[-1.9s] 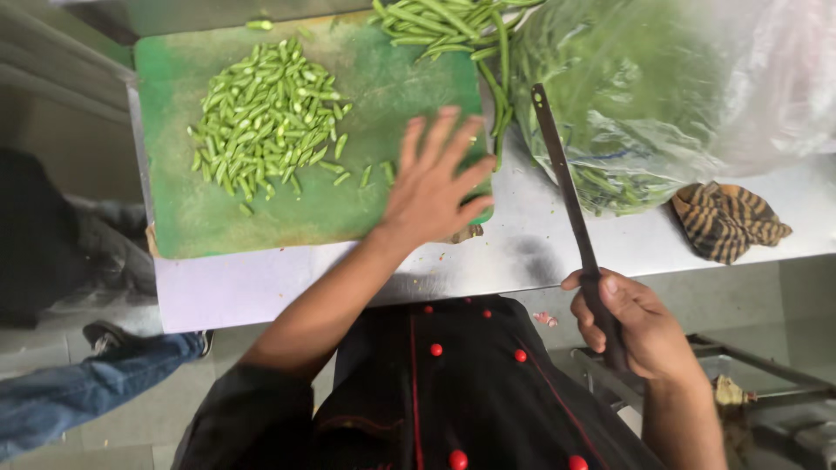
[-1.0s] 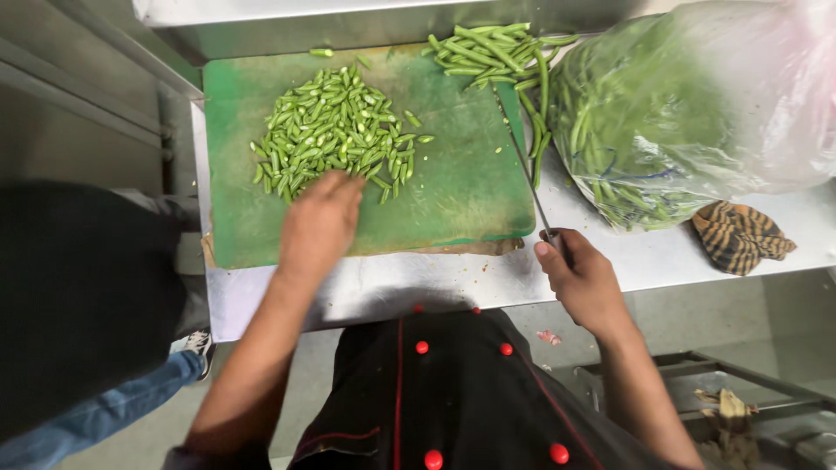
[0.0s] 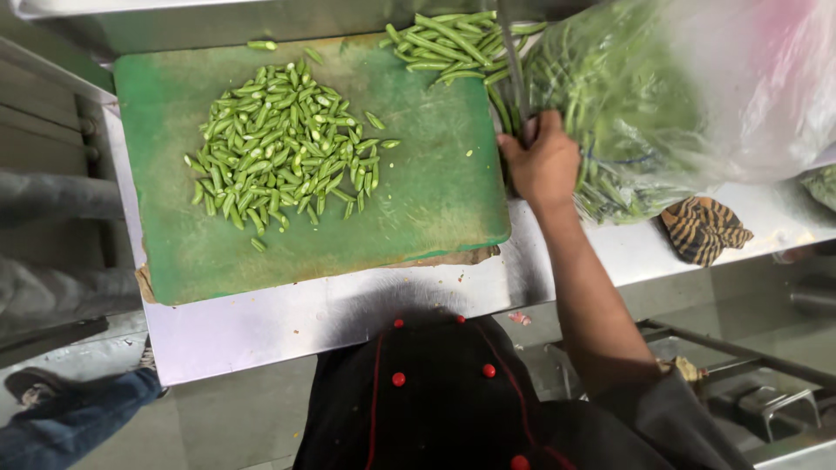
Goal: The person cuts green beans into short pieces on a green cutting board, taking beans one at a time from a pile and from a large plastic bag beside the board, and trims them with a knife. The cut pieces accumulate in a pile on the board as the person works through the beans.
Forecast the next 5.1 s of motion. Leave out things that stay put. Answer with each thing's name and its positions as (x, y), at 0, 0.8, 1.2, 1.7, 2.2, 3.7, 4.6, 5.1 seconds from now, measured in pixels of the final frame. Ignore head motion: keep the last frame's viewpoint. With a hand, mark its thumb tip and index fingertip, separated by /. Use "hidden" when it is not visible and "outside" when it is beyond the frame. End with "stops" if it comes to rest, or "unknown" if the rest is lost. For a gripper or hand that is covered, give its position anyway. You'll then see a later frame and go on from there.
long black-handled knife: (517, 85) (435, 113) (554, 190) (544, 242) (508, 282) (461, 260) (434, 270) (472, 270)
pair of green beans: (503, 111) (429, 163) (425, 163) (421, 156) (421, 178) (391, 225) (386, 228) (373, 236)
left hand: (282, 450)/(275, 454) (252, 381)/(247, 383) (435, 241)/(415, 225) (423, 209)/(404, 199) (391, 220)/(378, 206) (387, 242)/(377, 229) (386, 240)/(380, 240) (376, 253)/(366, 230)
right hand: (506, 136)/(538, 134) (433, 191)/(462, 196) (517, 256)/(530, 259) (514, 295)/(527, 296) (516, 337)/(527, 328) (486, 318)/(502, 302) (471, 316)/(485, 312) (508, 320)/(511, 313)

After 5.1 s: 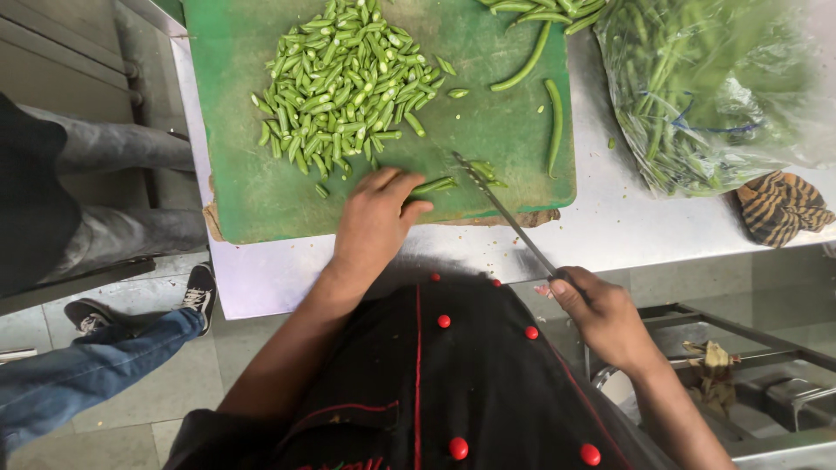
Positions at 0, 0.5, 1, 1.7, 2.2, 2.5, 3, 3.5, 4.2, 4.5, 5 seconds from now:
long black-handled knife: (520, 232) (490, 243) (522, 245) (511, 279) (502, 270) (512, 280) (600, 231) (625, 212) (520, 225) (526, 241) (527, 233)
pair of green beans: (428, 188) (413, 187) (429, 193) (442, 197) (446, 197) (445, 198) hidden hidden hidden hidden hidden
long green bean: (556, 125) (556, 125) (556, 125) (556, 125) (556, 125) (556, 125) (556, 125) (535, 102) (453, 164) (454, 166) (436, 168)
left hand: (427, 206)/(420, 182) (413, 198)/(415, 193) (428, 208)/(431, 201) (435, 209)/(435, 211) (436, 203)/(435, 210) (439, 219)/(434, 221) (489, 190)/(499, 177) (552, 142)/(536, 117) (477, 172)/(468, 153) (473, 169)/(463, 149) (434, 185)/(436, 154)
right hand: (554, 285)/(556, 279) (535, 286)/(534, 284) (567, 291)/(544, 305) (562, 322)/(547, 341) (539, 306)/(522, 326) (558, 318)/(540, 342) (638, 287)/(591, 296) (644, 270)/(598, 271) (546, 273)/(550, 276) (553, 293)/(555, 291) (566, 289)/(558, 294)

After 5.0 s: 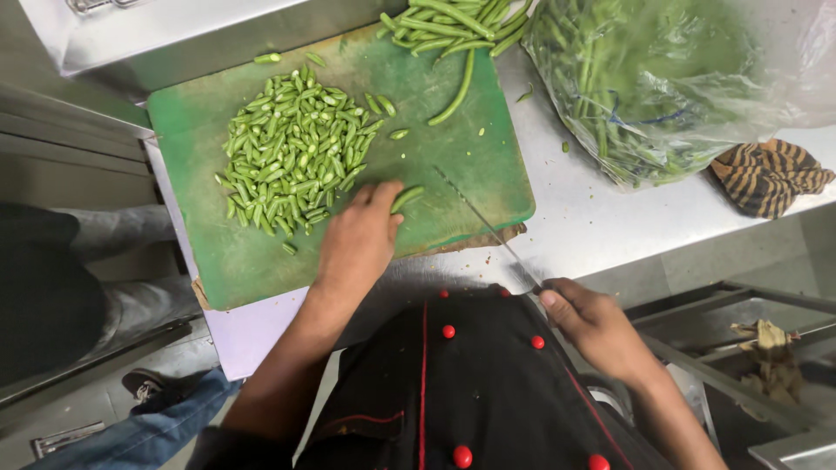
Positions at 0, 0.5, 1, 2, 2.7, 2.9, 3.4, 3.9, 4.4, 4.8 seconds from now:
long black-handled knife: (507, 245) (573, 224) (498, 231) (477, 239) (453, 243) (453, 245) (454, 251) (496, 246) (450, 245) (446, 245)
long green bean: (400, 201) (408, 195) (383, 204) (394, 212) (380, 217) (381, 218) (369, 227) (377, 214) (362, 218) (365, 218)
curved green bean: (461, 91) (460, 94) (399, 204) (398, 217) (384, 225) (385, 224) (373, 234) (378, 221) (364, 225) (365, 224)
left hand: (400, 218)/(395, 189) (460, 112)/(449, 100) (390, 223)/(370, 206) (399, 228)/(392, 228) (389, 236)/(378, 224) (389, 235)/(382, 229) (381, 245)/(370, 234) (382, 232)/(375, 221) (368, 235)/(363, 226) (369, 233)/(367, 227)
right hand: (553, 296)/(551, 301) (588, 262)/(568, 262) (535, 280)/(534, 290) (519, 277)/(534, 271) (498, 282)/(512, 277) (494, 280)/(509, 271) (500, 287)/(510, 274) (543, 283)/(550, 286) (501, 273)/(508, 267) (492, 272)/(503, 270)

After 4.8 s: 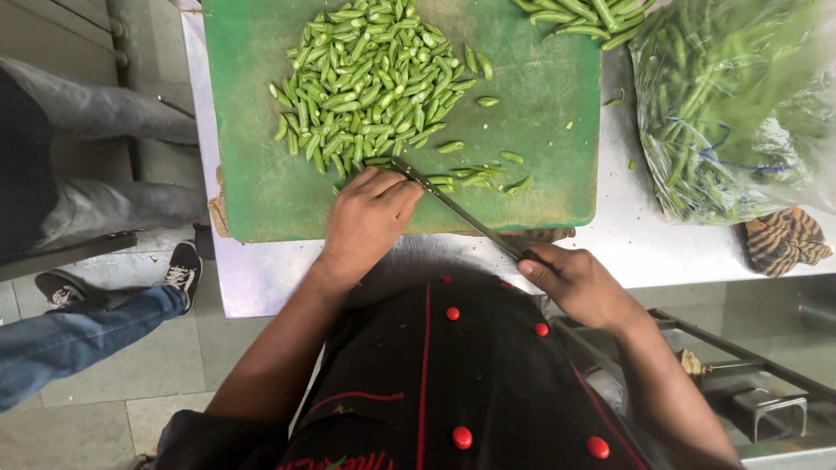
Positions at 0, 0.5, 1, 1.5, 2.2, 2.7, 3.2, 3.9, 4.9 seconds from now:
long black-handled knife: (479, 227) (490, 226) (489, 228) (488, 238) (592, 225) (601, 237) (592, 236) (518, 225) (523, 235)
long green bean: (411, 179) (416, 174) (421, 168) (440, 171) hidden hidden hidden hidden hidden
curved green bean: (419, 187) (424, 182) (428, 175) (449, 180) hidden hidden hidden hidden hidden
thin green bean: hidden hidden hidden hidden hidden hidden (541, 40) (456, 182) (447, 185)
left hand: (414, 196)/(416, 189) (419, 193)/(418, 186) (421, 185)/(419, 179) (446, 191)/(443, 189) (468, 203)/(474, 188) (463, 72)/(469, 57) (525, 54)/(531, 40) (446, 192)/(446, 183) (445, 198)/(438, 185)
right hand: (523, 266)/(528, 265) (541, 273)/(540, 279) (525, 265)/(525, 286) (525, 277)/(515, 286) (621, 284)/(574, 292) (615, 285)/(571, 283) (606, 282)/(570, 281) (552, 273)/(558, 269) (569, 281)/(562, 277)

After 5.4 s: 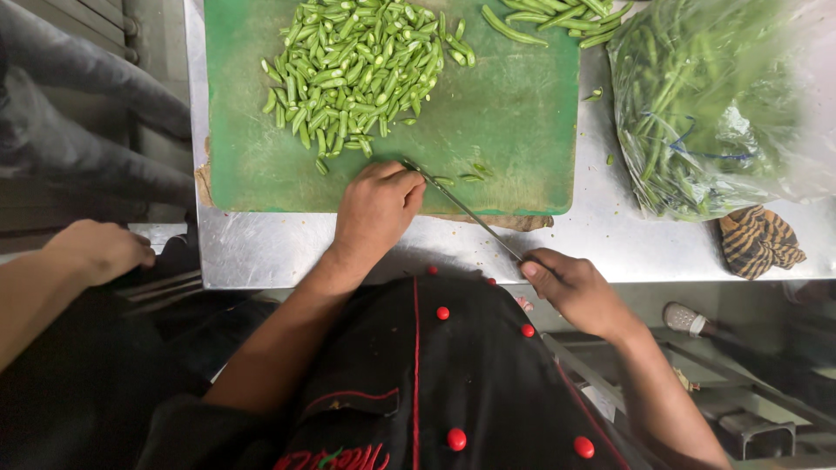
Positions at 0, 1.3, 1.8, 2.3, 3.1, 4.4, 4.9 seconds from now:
long black-handled knife: (485, 226) (596, 207) (566, 177) (524, 183) (491, 208) (474, 215) (493, 234)
slightly curved green bean: (509, 31) (508, 29) (505, 37) (477, 149) (469, 168) (436, 174) (429, 175)
left hand: (418, 185)/(417, 183) (496, 35)/(511, 30) (484, 40)/(490, 31) (458, 166)/(467, 145) (452, 183)/(453, 170) (428, 184)/(428, 179) (423, 187)/(424, 182)
right hand: (528, 270)/(528, 270) (606, 260)/(568, 257) (580, 231)/(551, 232) (552, 232)/(545, 231) (530, 258)/(539, 262) (523, 261)/(527, 266) (538, 267)/(537, 288)

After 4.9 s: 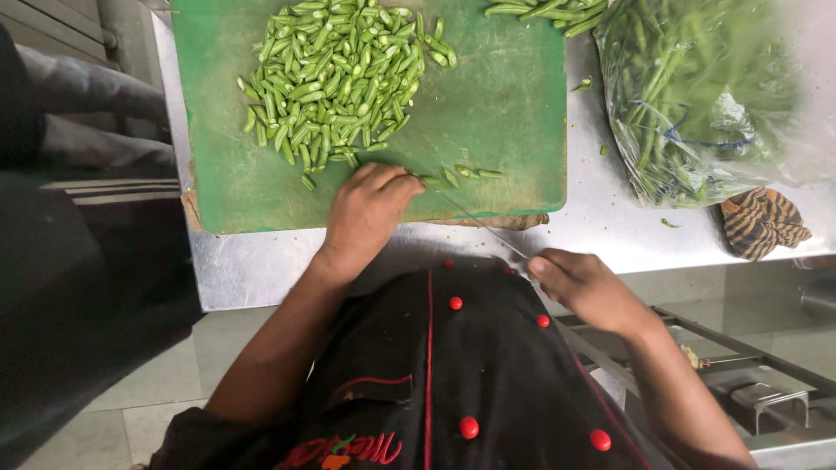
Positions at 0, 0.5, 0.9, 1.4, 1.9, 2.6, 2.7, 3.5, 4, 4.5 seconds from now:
long black-handled knife: (490, 231) (516, 243) (561, 198) (586, 190) (570, 202) (544, 224) (542, 227) (536, 224) (536, 216) (534, 216)
long green bean: hidden hidden hidden hidden (486, 140) (460, 176) stops
green bean: hidden hidden hidden hidden (464, 136) (454, 108) (456, 102) (441, 143) (448, 144) (447, 158)
green bean: hidden hidden hidden hidden (462, 130) (450, 102) (454, 91) (440, 115) stops
left hand: (414, 192)/(415, 186) (410, 187)/(415, 176) (461, 150)/(461, 143) outside (456, 158)/(453, 131) (440, 116)/(431, 104) (443, 101)/(436, 88) (426, 135)/(427, 115) (437, 162)/(426, 162) (431, 151)/(423, 141)
right hand: (537, 262)/(538, 283) (563, 278)/(552, 307) (587, 240)/(552, 261) (601, 233)/(561, 247) (582, 242)/(548, 255) (561, 264)/(532, 280) (557, 266)/(529, 283) (553, 262)/(524, 280) (553, 255)/(525, 273) (550, 255)/(524, 274)

